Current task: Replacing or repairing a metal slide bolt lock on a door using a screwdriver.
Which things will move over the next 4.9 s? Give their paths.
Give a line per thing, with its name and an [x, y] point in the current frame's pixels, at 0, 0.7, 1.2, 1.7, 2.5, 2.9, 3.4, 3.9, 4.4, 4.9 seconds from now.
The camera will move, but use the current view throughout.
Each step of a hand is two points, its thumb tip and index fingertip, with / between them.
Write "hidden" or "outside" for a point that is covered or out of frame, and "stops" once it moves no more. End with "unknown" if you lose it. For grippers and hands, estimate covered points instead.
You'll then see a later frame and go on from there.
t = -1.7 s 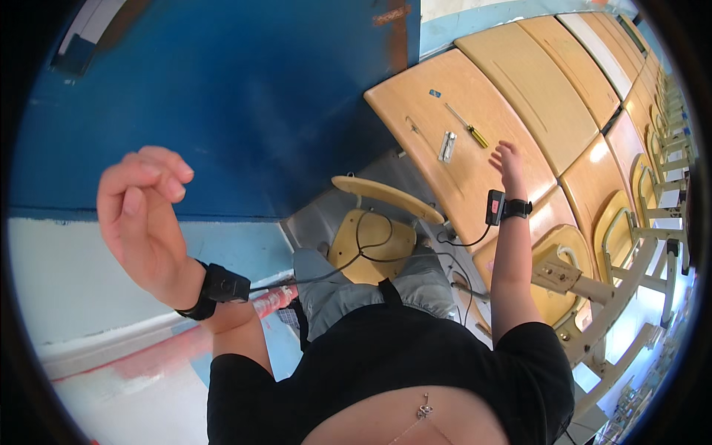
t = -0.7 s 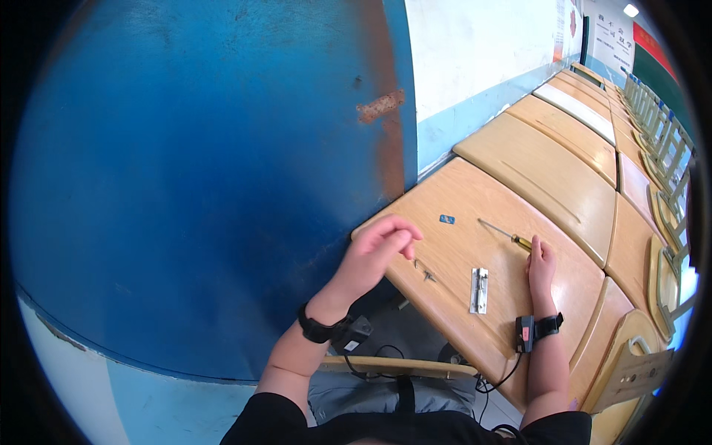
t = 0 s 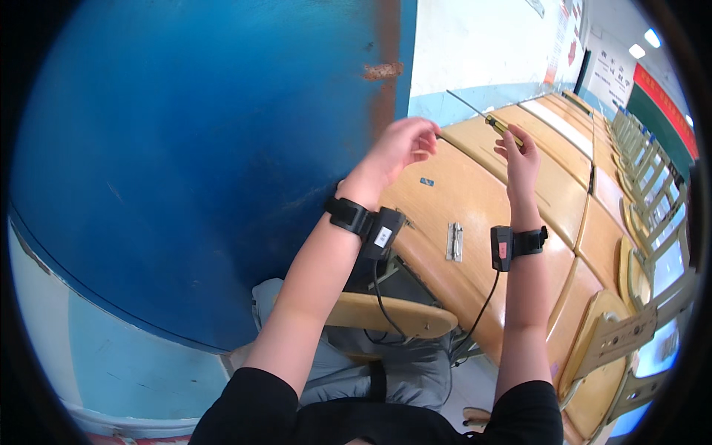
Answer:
yellow and black screwdriver: [489, 120] [443, 80] [438, 83] [440, 82] [439, 81] [438, 83] [434, 91] [428, 93] [438, 84] [441, 84]
left hand: [423, 124]/[431, 131] [405, 100]/[414, 100] [401, 103]/[413, 100] [401, 104]/[413, 100] [408, 111]/[417, 112] stops
right hand: [506, 132]/[507, 125] [460, 92]/[460, 84] [459, 95]/[456, 87] [462, 94]/[460, 86] [462, 93]/[460, 85] [461, 95]/[458, 88] [452, 109]/[451, 100] [445, 114]/[443, 105] [458, 92]/[457, 89] [459, 95]/[468, 91]

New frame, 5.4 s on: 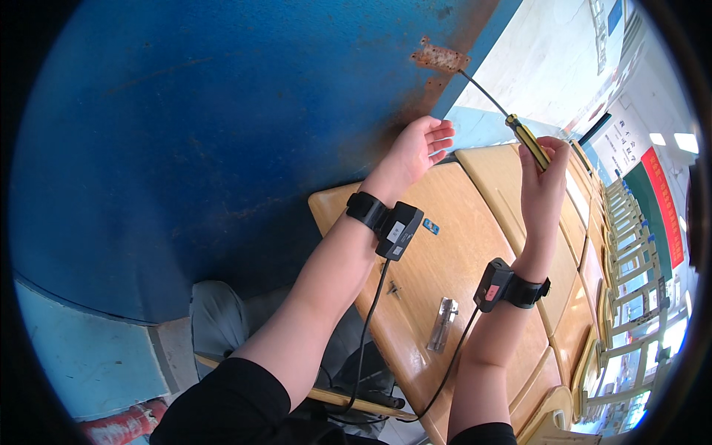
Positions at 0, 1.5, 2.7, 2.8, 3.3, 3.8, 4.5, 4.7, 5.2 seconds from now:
right hand: [526, 144]/[539, 140] [521, 138]/[532, 141] [515, 143]/[524, 144] [516, 138]/[521, 146] [515, 136]/[529, 144] [508, 138]/[524, 140] [514, 135]/[518, 143] [514, 135]/[526, 138] [511, 145]/[520, 151]

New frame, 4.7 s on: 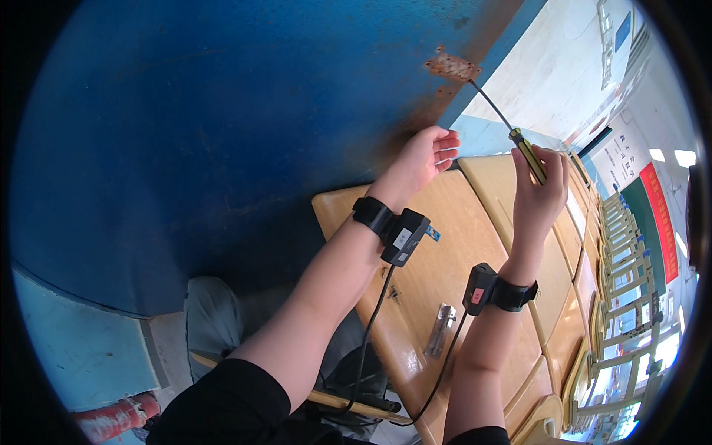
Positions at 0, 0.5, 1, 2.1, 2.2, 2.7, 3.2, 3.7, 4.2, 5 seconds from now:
yellow and black screwdriver: [515, 133] [515, 141] [518, 143] [526, 140] [527, 140] [517, 143] [519, 143] [512, 145] [514, 142] [539, 240]
left hand: [444, 131]/[453, 135] [449, 132]/[459, 135] [452, 131]/[463, 135] [453, 129]/[464, 134] [453, 130]/[464, 134] [453, 129]/[464, 134] [453, 130]/[464, 134] [453, 130]/[463, 133] [451, 127]/[461, 132] [440, 95]/[451, 117]
right hand: [519, 149]/[530, 152] [515, 158]/[523, 164] [529, 143]/[518, 165] [526, 152]/[540, 156] [527, 151]/[541, 156] [529, 140]/[517, 161] [522, 146]/[521, 162] [523, 144]/[511, 158] [525, 142]/[517, 152] [552, 252]/[544, 248]

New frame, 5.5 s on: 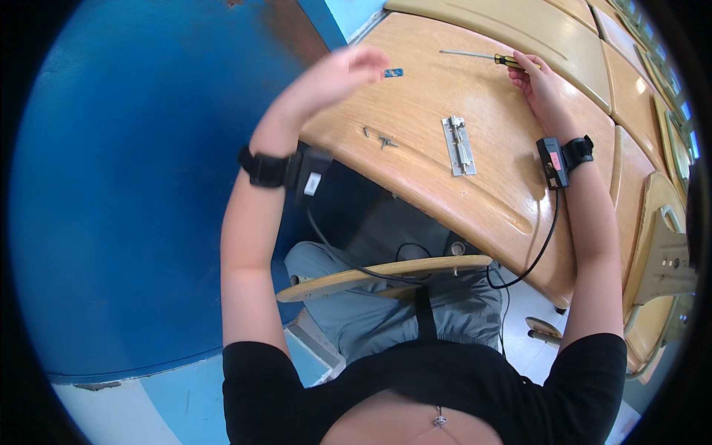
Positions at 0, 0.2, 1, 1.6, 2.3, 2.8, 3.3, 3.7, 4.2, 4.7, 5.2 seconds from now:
yellow and black screwdriver: [496, 58] [493, 62] [490, 63] [485, 62] [485, 61] [485, 60] [485, 61] [486, 59] [518, 63] [432, 96] outside
metal slide bolt lock: [458, 146] [458, 146] [458, 146] [459, 148] [404, 120] [404, 119] [406, 119] [406, 119] [406, 119] [404, 113] outside
small metal screw: hidden hidden hidden hidden hidden [390, 161] [404, 156] [408, 161] stops
left hand: [382, 76]/[389, 67] [352, 109]/[359, 98] [340, 109]/[350, 110] [457, 137]/[466, 132] [427, 102]/[413, 106] [398, 128]/[388, 110] [400, 161]/[395, 155] [374, 106]/[376, 105] [226, 84]/[238, 84] [238, 73]/[249, 77] [212, 29]/[213, 30]
right hand: [517, 52]/[514, 57] [511, 52]/[510, 58] [506, 52]/[506, 59] [499, 52]/[501, 58] [498, 51]/[501, 57] [499, 50]/[500, 56] [501, 52]/[502, 58] [501, 49]/[501, 54] [485, 43]/[475, 42] [422, 104]/[426, 98] outside

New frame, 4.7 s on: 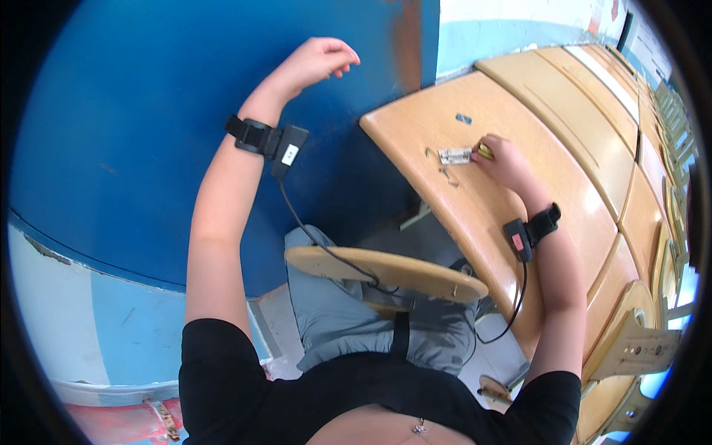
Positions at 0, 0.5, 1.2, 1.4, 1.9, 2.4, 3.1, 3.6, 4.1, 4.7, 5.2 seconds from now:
yellow and black screwdriver: [485, 152] [468, 27] [439, 9] [420, 9] [407, 17] [406, 13] [397, 26] [401, 17] [413, 12] [411, 17] [419, 17]
metal slide bolt lock: [458, 156] [432, 8] outside [391, 3] [383, 15] [388, 21] [379, 30] [385, 26] [384, 8] [376, 8] [373, 11]
left hand: [354, 56]/[358, 65] [359, 10]/[356, 11] [356, 17]/[374, 4] [347, 26]/[382, 10] [341, 44]/[378, 27] [376, 25]/outside [364, 30]/[378, 10] [379, 20]/[383, 10] [377, 8]/[380, 1] [367, 12]/[359, 10] [363, 17]/[355, 18]
right hand: [475, 156]/[480, 152] [453, 21]/[455, 17] outside [403, 4]/[414, 7] [392, 15]/[403, 15] [394, 13]/[394, 3] [390, 22]/[384, 13] [385, 20]/[394, 6] [398, 11]/[404, 2] [399, 17]/[405, 11] [405, 11]/[418, 19]

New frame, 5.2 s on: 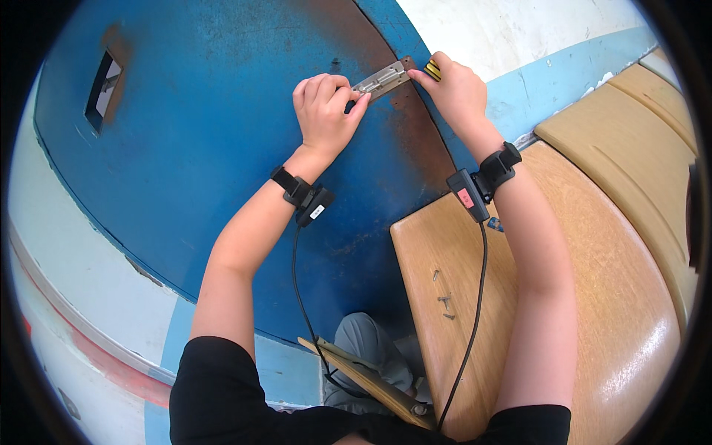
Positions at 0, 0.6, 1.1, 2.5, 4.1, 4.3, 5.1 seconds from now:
yellow and black screwdriver: [433, 71] [436, 69] [434, 70] [422, 81] [429, 89] stops
right hand: [412, 71]/[436, 74] [415, 67]/[437, 69] [416, 69]/[434, 70] [415, 79]/[409, 69] [419, 89]/[404, 70] [421, 91]/[402, 70] [420, 91]/[397, 67]

